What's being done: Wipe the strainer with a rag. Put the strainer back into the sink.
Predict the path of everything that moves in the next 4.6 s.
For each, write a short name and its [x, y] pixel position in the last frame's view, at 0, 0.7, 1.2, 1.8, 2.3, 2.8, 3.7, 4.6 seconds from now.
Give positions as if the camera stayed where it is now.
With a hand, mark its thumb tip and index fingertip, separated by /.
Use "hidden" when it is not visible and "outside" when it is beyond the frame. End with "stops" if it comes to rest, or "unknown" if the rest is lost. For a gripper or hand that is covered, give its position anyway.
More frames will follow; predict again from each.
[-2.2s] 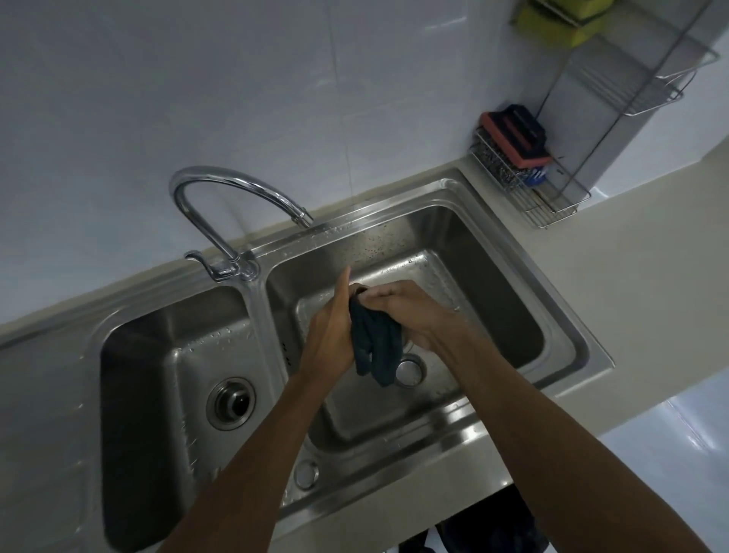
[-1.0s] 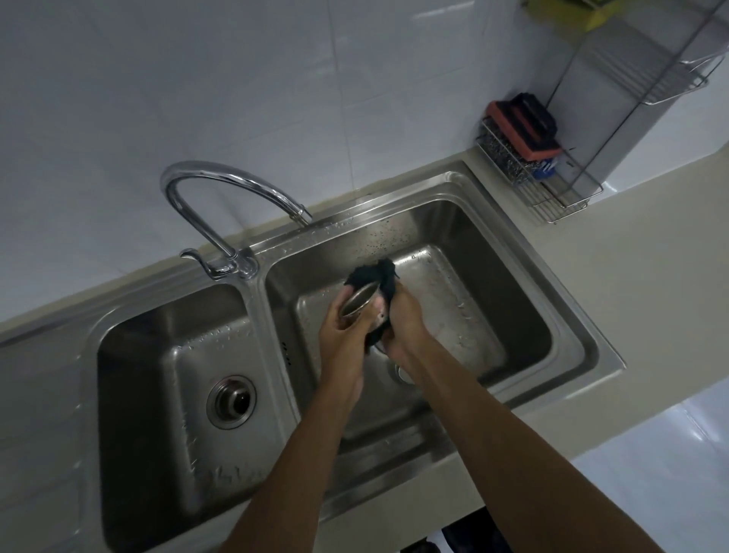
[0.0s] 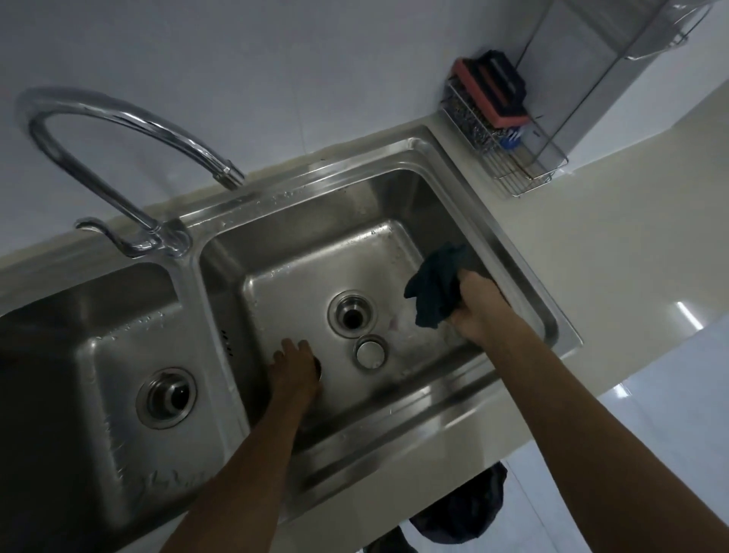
dark green rag: [436, 285] [428, 312] [371, 335] [337, 320] [363, 322] [347, 302] [334, 297] [402, 295]
round metal sink strainer: [370, 352] [370, 352] [348, 333] [331, 320] [339, 311] [328, 273] [311, 293] [353, 315]
left hand: [313, 372]/[302, 343] [381, 374]/[365, 319] [353, 355]/[343, 312] [348, 338]/[332, 314] [348, 328]/[341, 289] [343, 270]/[332, 271] [340, 318]/[327, 270] [362, 339]/[344, 294]
right hand: [448, 277]/[437, 279] [445, 285]/[445, 292] [373, 312]/[389, 304] [341, 313]/[341, 316] [349, 299]/[344, 308] [355, 277]/[343, 281] [328, 283]/[332, 278] [403, 247]/[392, 264]

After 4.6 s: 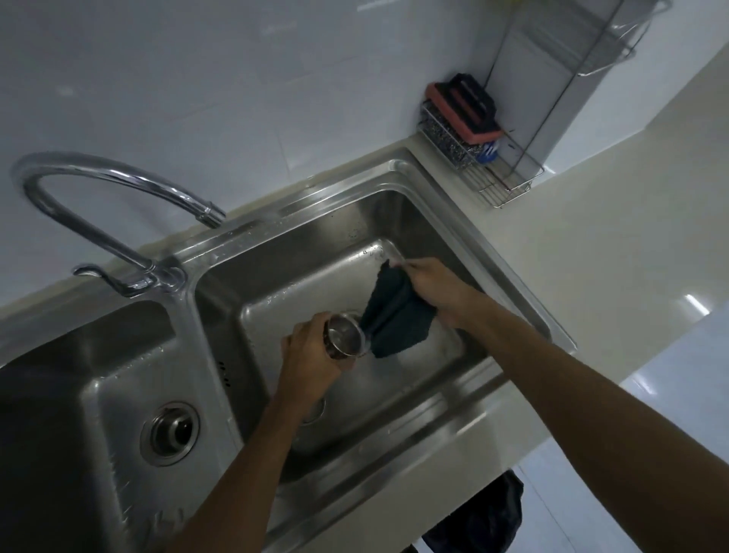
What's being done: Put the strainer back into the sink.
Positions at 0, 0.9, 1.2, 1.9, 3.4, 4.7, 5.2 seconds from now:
dark green rag: [395, 311] [566, 249] [566, 249] [566, 249] [566, 249] hidden hidden
round metal sink strainer: [312, 409] [312, 409] [312, 409] [312, 409] hidden [150, 443] [158, 441]
round metal sink strainer: [344, 336] [376, 357] [370, 362] [350, 362] [351, 334] stops
left hand: [358, 359]/[338, 315] [385, 377]/[369, 340] [377, 379]/[361, 341] [348, 380]/[326, 332] [300, 412]/[291, 360] [178, 454]/[104, 439] [189, 460]/[119, 440]
right hand: [390, 265]/[381, 283] [514, 242]/[529, 214] [390, 321]/[383, 287] [350, 372]/[344, 337] [306, 411]/[303, 380] [160, 455]/[154, 412] [171, 453]/[160, 417]

